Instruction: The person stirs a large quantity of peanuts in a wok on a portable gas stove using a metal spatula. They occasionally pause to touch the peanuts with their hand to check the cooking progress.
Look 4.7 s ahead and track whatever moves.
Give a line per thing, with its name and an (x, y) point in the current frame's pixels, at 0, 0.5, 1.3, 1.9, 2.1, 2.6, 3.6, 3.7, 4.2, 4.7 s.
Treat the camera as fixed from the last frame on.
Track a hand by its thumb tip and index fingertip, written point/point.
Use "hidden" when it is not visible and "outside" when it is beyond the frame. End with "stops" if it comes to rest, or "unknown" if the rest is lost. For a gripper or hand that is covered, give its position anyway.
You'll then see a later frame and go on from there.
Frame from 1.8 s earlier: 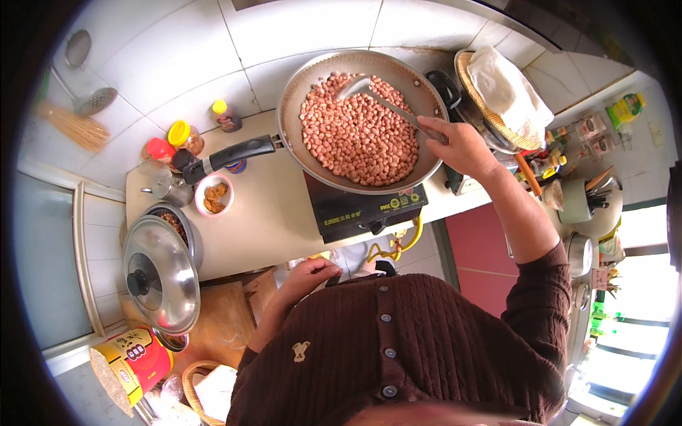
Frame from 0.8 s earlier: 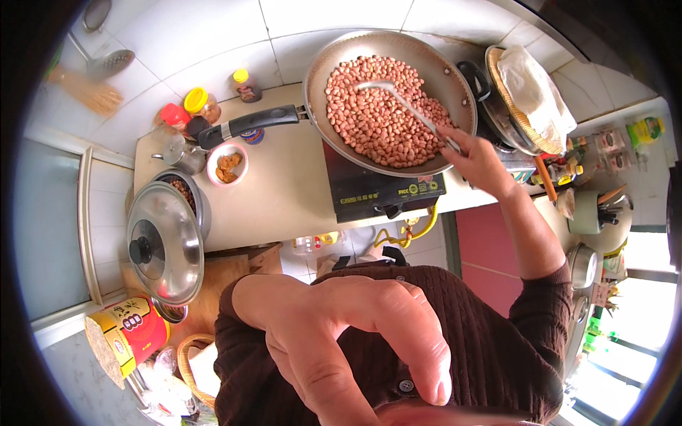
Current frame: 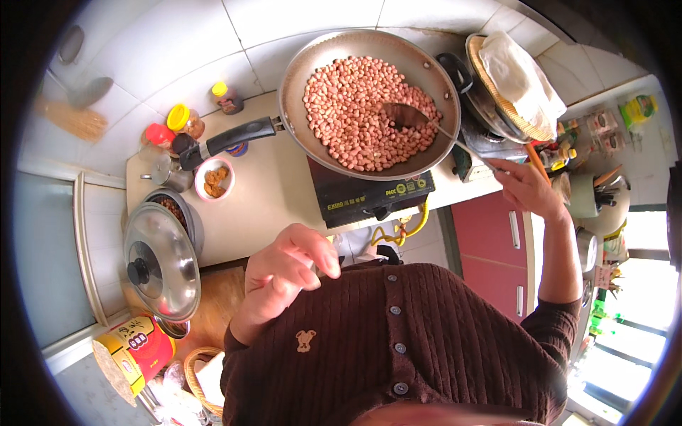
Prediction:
metal spatula: (439, 129) (410, 142) (398, 125) (426, 152) (391, 122) (425, 146) (448, 107) (454, 105) (454, 117) (457, 118)
left hand: (283, 288)/(308, 288) (310, 235)/(331, 226) (321, 237)/(338, 230) (323, 236)/(340, 231) (323, 237)/(339, 233) (324, 231)/(339, 227) (329, 231)/(342, 225) (329, 229)/(343, 229) (330, 226)/(333, 255) (327, 225)/(336, 255)
right hand: (498, 174)/(486, 160) (459, 194)/(450, 170) (434, 173)/(429, 150) (480, 208)/(472, 179) (442, 166)/(433, 142) (484, 192)/(473, 168) (485, 195)/(477, 173) (487, 194)/(478, 173) (484, 199)/(475, 181) (483, 198)/(473, 182)

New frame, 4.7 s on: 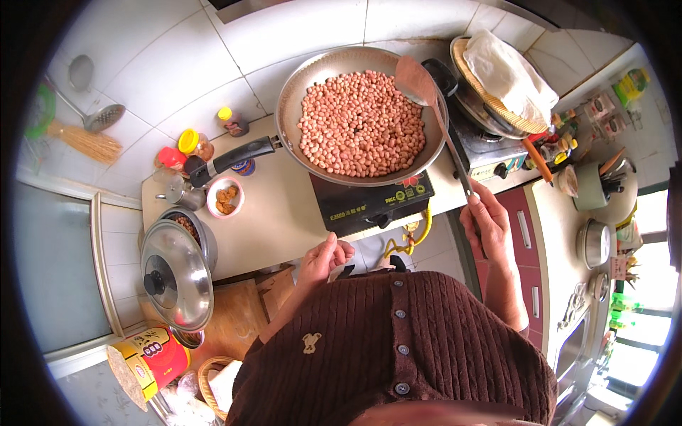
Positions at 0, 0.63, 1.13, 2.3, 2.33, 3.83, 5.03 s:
metal spatula: (441, 120) (432, 124) (416, 113) (397, 106) (397, 108) (448, 103) (403, 80)
left hand: (329, 234)/(339, 262) (341, 241)/(349, 268) (333, 244)/(350, 268) (323, 250)/(342, 273) (323, 251)/(342, 273) (347, 240)/(356, 267) (335, 243)/(342, 267)
right hand: (474, 195)/(465, 180) (468, 196)/(460, 182) (458, 160)/(448, 149) (440, 140)/(428, 134) (441, 142)/(428, 135) (478, 179)/(479, 173) (458, 76)/(444, 68)

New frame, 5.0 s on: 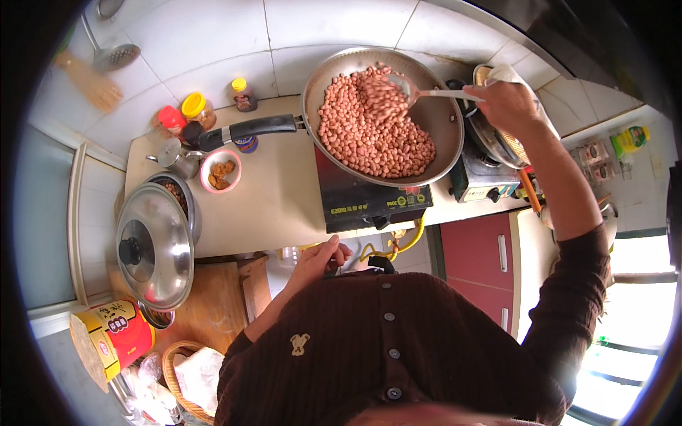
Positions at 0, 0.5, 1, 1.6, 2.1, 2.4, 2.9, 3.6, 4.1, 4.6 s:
metal spatula: (432, 93) (440, 152) (424, 121) (415, 121) (412, 104) (435, 146) (431, 127) hidden hidden hidden
left hand: (333, 237)/(337, 262) (337, 233)/(342, 261) (335, 236)/(338, 262) (332, 237)/(338, 264) (327, 238)/(334, 264) (327, 240)/(335, 266) (352, 287)/(371, 301) (346, 393)/(345, 382) outside outside
right hand: (483, 101)/(471, 91) (482, 158)/(468, 146) (475, 150)/(467, 145) (450, 145)/(445, 130) (471, 137)/(454, 118) (501, 176)/(483, 160) (483, 145)/(464, 134) (345, 300)/(326, 306) outside outside

